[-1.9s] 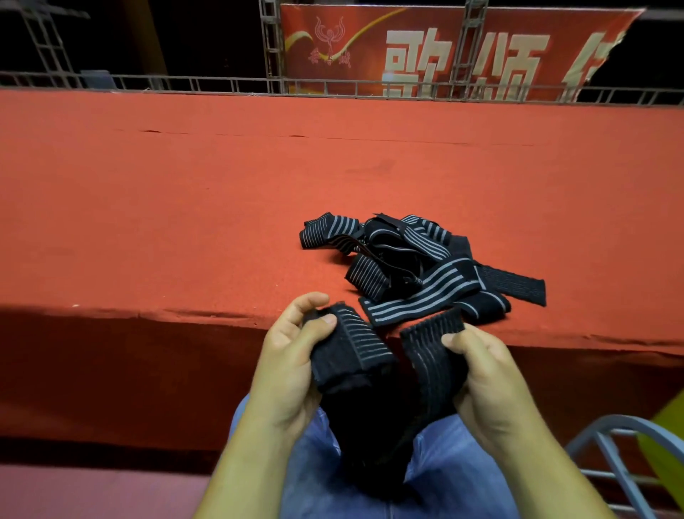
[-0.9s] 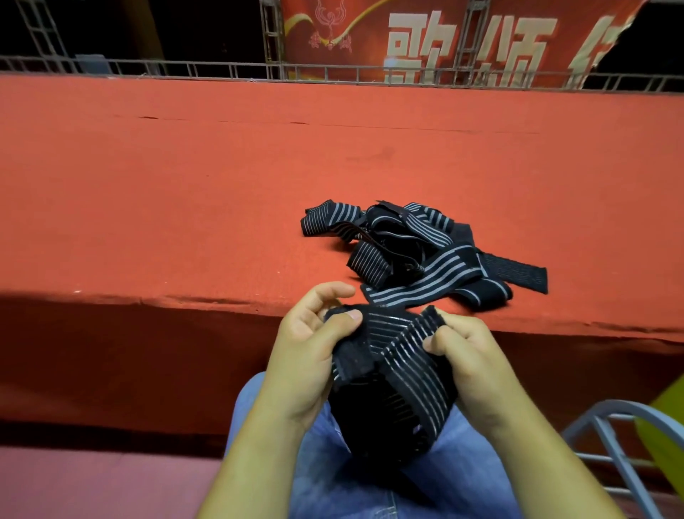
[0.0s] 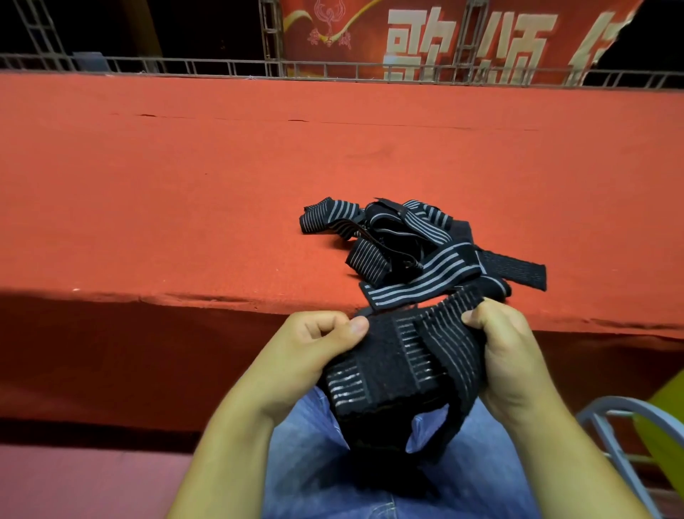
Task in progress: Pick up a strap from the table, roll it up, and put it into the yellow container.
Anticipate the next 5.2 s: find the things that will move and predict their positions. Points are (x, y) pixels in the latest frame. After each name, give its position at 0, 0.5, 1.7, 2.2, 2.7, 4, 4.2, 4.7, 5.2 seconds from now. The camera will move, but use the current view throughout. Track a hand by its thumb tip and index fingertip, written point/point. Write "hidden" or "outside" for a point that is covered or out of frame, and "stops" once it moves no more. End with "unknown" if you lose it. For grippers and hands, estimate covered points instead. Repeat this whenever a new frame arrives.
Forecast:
black strap with thin white stripes: (401, 364) (404, 350) (400, 334) (379, 343) (378, 351) (383, 346) (380, 344) (380, 344) (385, 339)
left hand: (374, 319)/(350, 355) (362, 309)/(350, 345) (343, 293)/(346, 268) (353, 297)/(368, 279) (358, 287)/(369, 281) (376, 296)/(395, 278) (366, 292)/(391, 289) (370, 295)/(383, 290) (371, 298)/(380, 280)
right hand: (464, 316)/(449, 329) (482, 300)/(470, 297) (439, 285)/(412, 299) (407, 294)/(383, 303) (397, 309)/(368, 305) (399, 285)/(405, 321) (401, 291)/(401, 291) (406, 298)/(399, 309) (407, 296)/(395, 305)

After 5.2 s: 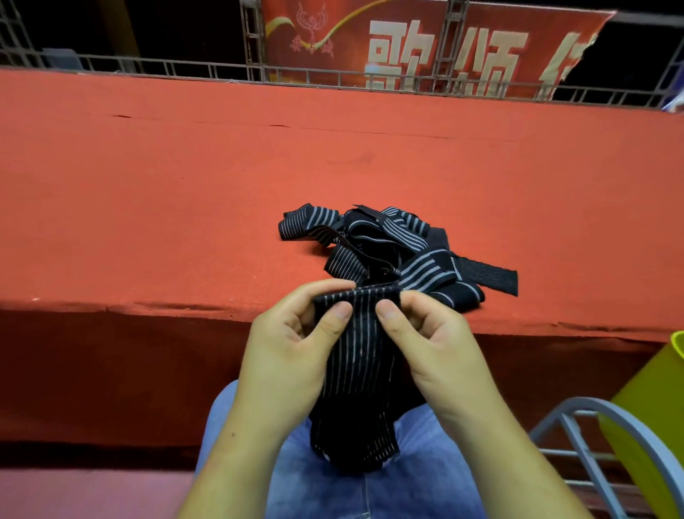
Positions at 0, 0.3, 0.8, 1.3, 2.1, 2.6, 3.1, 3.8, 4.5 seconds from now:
black strap with thin white stripes: (358, 348) (359, 348) (368, 348) (369, 344) (366, 342) (375, 343) (368, 337) (373, 335) (380, 330)
left hand: (345, 306)/(354, 289) (353, 300)/(361, 288) (351, 321)/(358, 292) (357, 315)/(355, 285) (349, 317)/(356, 294) (349, 338)/(364, 291) (346, 307)/(348, 272) (348, 318)/(359, 291) (357, 336)/(367, 307)
right hand: (380, 304)/(369, 313) (379, 312)/(365, 316) (400, 309)/(381, 318) (390, 306)/(369, 305) (393, 297)/(359, 331) (391, 302)/(369, 303) (380, 303)/(359, 307) (395, 301)/(365, 315) (393, 289)/(350, 302)

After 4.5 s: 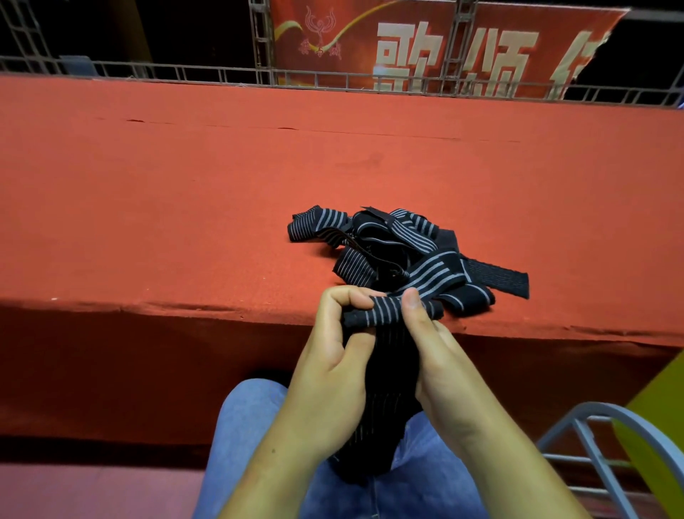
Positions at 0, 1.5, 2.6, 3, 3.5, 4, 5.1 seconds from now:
left hand: (367, 338)/(377, 309) (377, 328)/(375, 288) (379, 325)/(371, 281) (378, 324)/(356, 269) (373, 320)/(376, 296) (362, 333)/(373, 295) (373, 332)/(367, 296)
right hand: (404, 291)/(360, 304) (387, 298)/(375, 307) (403, 305)/(375, 303) (389, 303)/(369, 304) (397, 307)/(375, 309) (407, 289)/(364, 307) (400, 302)/(380, 306)

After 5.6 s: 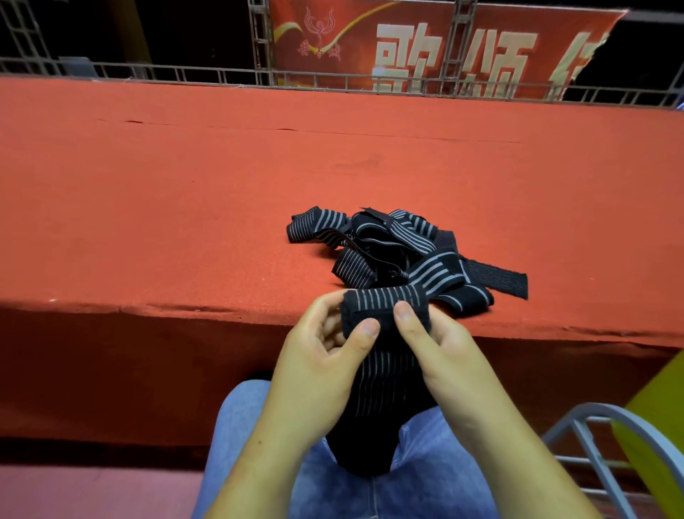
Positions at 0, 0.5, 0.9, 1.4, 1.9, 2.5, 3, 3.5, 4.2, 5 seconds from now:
left hand: (373, 325)/(369, 298) (368, 330)/(368, 295) (394, 344)/(373, 282) (388, 329)/(357, 264) (378, 323)/(383, 299) (376, 327)/(372, 289) (373, 340)/(386, 298) (384, 329)/(382, 292) (380, 325)/(369, 290) (374, 324)/(366, 291)
right hand: (401, 310)/(375, 312) (408, 293)/(365, 319) (399, 303)/(368, 312) (392, 309)/(363, 306) (399, 309)/(383, 308) (395, 306)/(379, 304) (406, 297)/(380, 303) (402, 321)/(391, 304) (386, 316)/(391, 287) (384, 330)/(389, 295)

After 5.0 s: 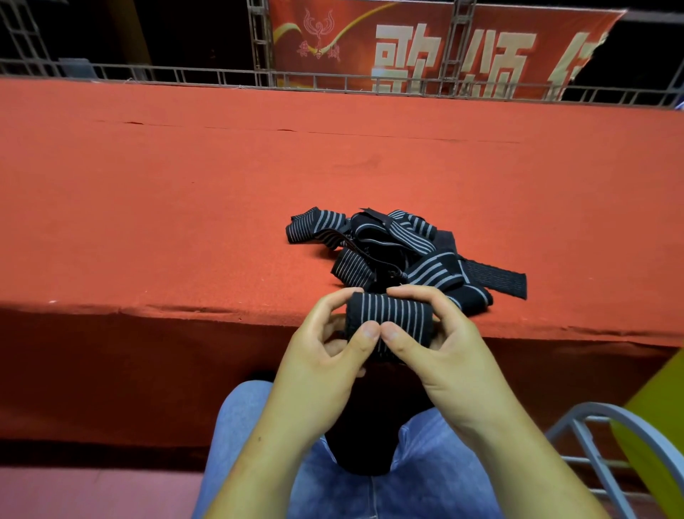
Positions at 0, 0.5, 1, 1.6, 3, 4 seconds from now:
black strap with thin white stripes: (389, 319) (384, 318) (393, 320) (439, 319) outside outside
left hand: (373, 324)/(364, 292) (370, 330)/(364, 292) (388, 351)/(381, 311) (424, 323)/(418, 279) outside outside
right hand: (383, 330)/(387, 296) (409, 306)/(391, 283) (398, 305)/(393, 294) (445, 321)/(442, 292) outside outside

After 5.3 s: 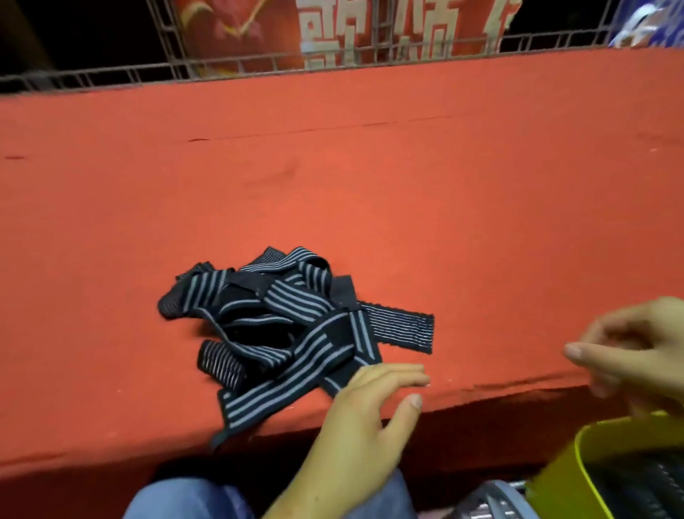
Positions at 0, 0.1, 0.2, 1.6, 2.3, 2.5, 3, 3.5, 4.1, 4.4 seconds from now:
black strap with thin white stripes: (222, 364) (222, 364) (222, 364) (213, 369) (171, 384) (169, 364) (181, 369) stops
black strap with wide gray stripes: (205, 297) (205, 297) (205, 297) (205, 297) (251, 325) (259, 314) (208, 325) (189, 349) (110, 339) (119, 323)
left hand: (417, 396)/(431, 379) (359, 392)/(372, 373) (314, 393)/(325, 372) (194, 365)/(198, 359) (111, 369)/(117, 367) (81, 371)/(87, 368) (207, 324)/(212, 321) (169, 347)/(176, 330) (75, 331)/(87, 319) (128, 337)/(120, 324)
right hand: (560, 366)/(596, 392) (472, 354)/(493, 373) (397, 360)/(409, 369) (244, 346)/(237, 344) (280, 327)/(275, 328) (297, 320)/(290, 322) (224, 383)/(213, 363) (299, 325)/(296, 302) (319, 342)/(318, 312) (256, 334)/(255, 319)

